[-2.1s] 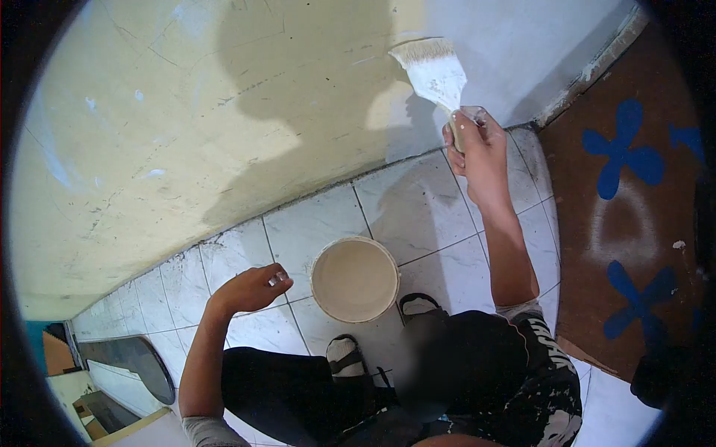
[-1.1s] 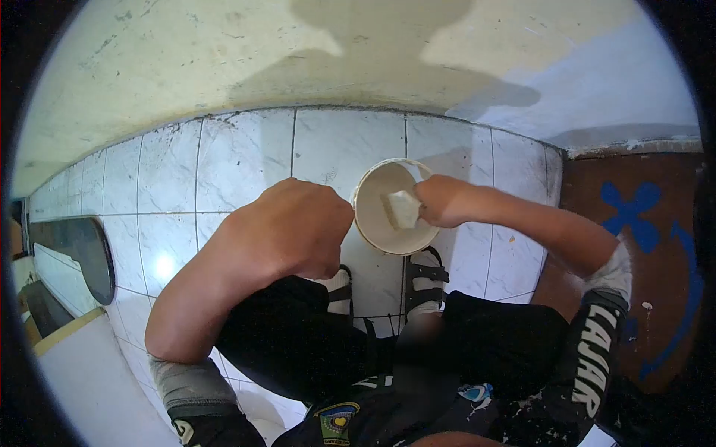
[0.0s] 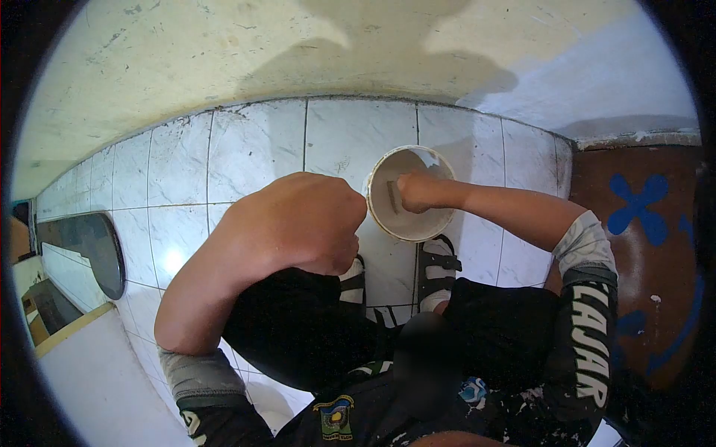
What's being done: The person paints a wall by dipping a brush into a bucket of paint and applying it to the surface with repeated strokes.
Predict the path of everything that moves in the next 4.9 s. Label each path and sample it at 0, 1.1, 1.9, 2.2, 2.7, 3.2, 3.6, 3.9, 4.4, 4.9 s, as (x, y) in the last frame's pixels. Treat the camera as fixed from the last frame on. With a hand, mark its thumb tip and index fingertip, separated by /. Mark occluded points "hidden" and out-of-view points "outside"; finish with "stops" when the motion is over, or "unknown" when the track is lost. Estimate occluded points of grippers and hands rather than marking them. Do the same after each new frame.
white paint brush: (398, 196) (411, 192) (495, 167) (495, 146) (461, 126) (458, 121) (459, 118) (466, 122) (466, 125) (459, 121)
left hand: (341, 240)/(329, 231) (340, 241)/(324, 232) (365, 211)/(348, 208) (374, 213)/(357, 208) (367, 211)/(350, 206) (365, 208)/(347, 200) stops
right hand: (412, 199)/(411, 198) (433, 193)/(437, 190) (515, 188)/(500, 190) (504, 165)/(494, 171) (462, 139)/(462, 145) (458, 135)/(459, 140) (459, 131)/(459, 135) (465, 136)/(465, 142) (468, 144)/(475, 144) (458, 137)/(465, 138)

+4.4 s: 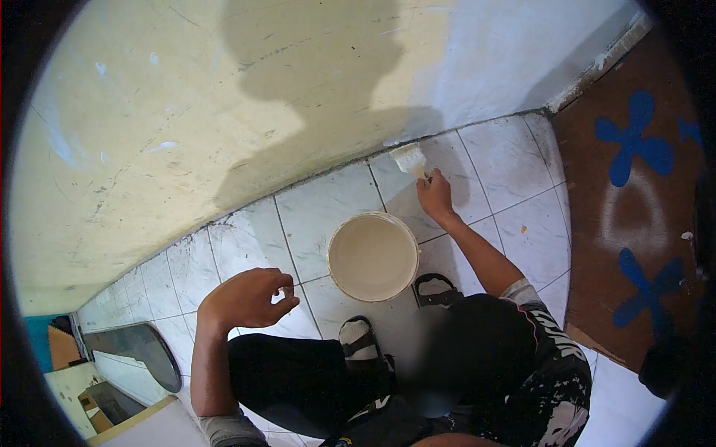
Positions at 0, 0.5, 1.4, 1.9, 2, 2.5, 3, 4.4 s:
white paint brush: (412, 162) (407, 159) (410, 153) (415, 101) (421, 81) (406, 154) (410, 88) (452, 58)
right hand: (421, 179)/(429, 176) (412, 175)/(421, 171) (414, 174)/(423, 171) (428, 129)/(437, 123) (432, 122)/(440, 114) (412, 168)/(419, 164) (423, 116)/(430, 108) (459, 94)/(466, 92)

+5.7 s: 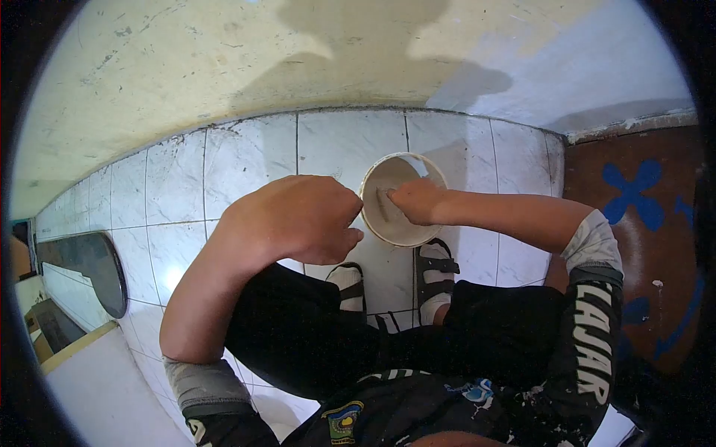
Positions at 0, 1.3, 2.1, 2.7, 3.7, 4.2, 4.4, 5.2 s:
white paint brush: (387, 202) (504, 146) (551, 104) (504, 125) (491, 113) (503, 100) (488, 114) (515, 88)
left hand: (351, 238)/(331, 230) (388, 208)/(373, 200) (397, 202)/(379, 196) (391, 202)/(373, 196) (387, 204)/(370, 196) stops
right hand: (409, 208)/(401, 201) (513, 166)/(509, 172) (557, 124)/(550, 129) (509, 138)/(504, 145) (493, 127)/(488, 135) (504, 119)/(498, 128) (488, 128)/(484, 137) (514, 109)/(508, 116)

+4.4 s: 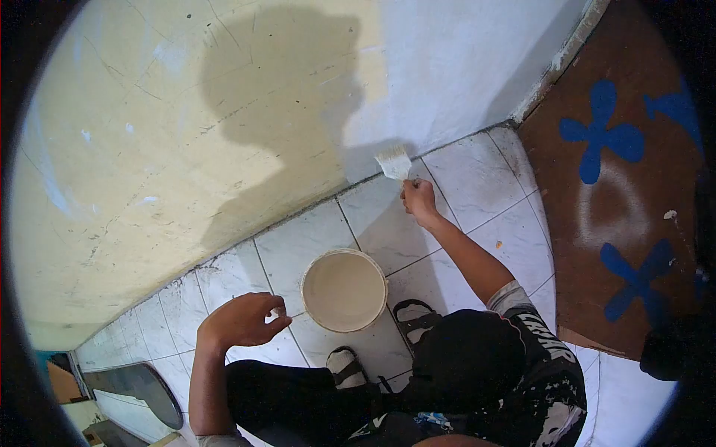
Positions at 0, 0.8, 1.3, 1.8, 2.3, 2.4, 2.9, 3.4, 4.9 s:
white paint brush: (396, 165) (394, 133) (397, 156) (392, 135) (389, 134) (389, 114) (385, 132) (349, 229) (324, 292)
left hand: (288, 321)/(281, 317) (289, 322)/(281, 317) (290, 325)/(281, 319) (289, 322)/(281, 316) (289, 323)/(280, 319) (289, 325)/(280, 319) (285, 328)/(275, 322) (279, 335)/(271, 328) unknown
right hand: (403, 179)/(403, 190) (403, 154)/(402, 164) (405, 169)/(406, 180) (401, 155)/(402, 167) (401, 148)/(402, 160) (404, 130)/(404, 141) (397, 151)/(394, 161) (383, 225)/(383, 210) (340, 292)/(346, 285)

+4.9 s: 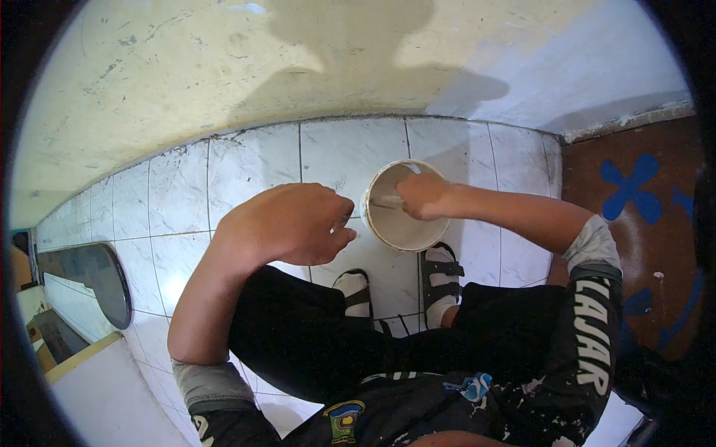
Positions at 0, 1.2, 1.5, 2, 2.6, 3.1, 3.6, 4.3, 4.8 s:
white paint brush: (389, 201) hidden hidden hidden (596, 11) hidden (608, 28) (576, 59) (552, 81)
right hand: (410, 206)/(416, 202) (671, 105)/(669, 86) unknown

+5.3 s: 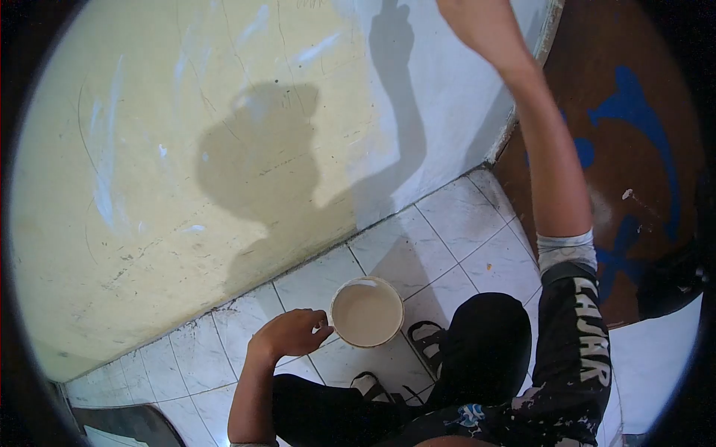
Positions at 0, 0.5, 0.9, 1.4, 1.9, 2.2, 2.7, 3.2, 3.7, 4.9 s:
white paint brush: (399, 174) (398, 183) (401, 99) (386, 165) (389, 130) (386, 89) (387, 190) (380, 53) (384, 209) (409, 201)
right hand: outside (410, 201)/(410, 187) (417, 114)/(419, 96) (395, 195)/(395, 177) (405, 139)/(405, 129) (398, 124)/(400, 105) (399, 205)/(401, 198) (396, 93)/(399, 77) (396, 220)/(398, 211) (421, 215)/(419, 207)

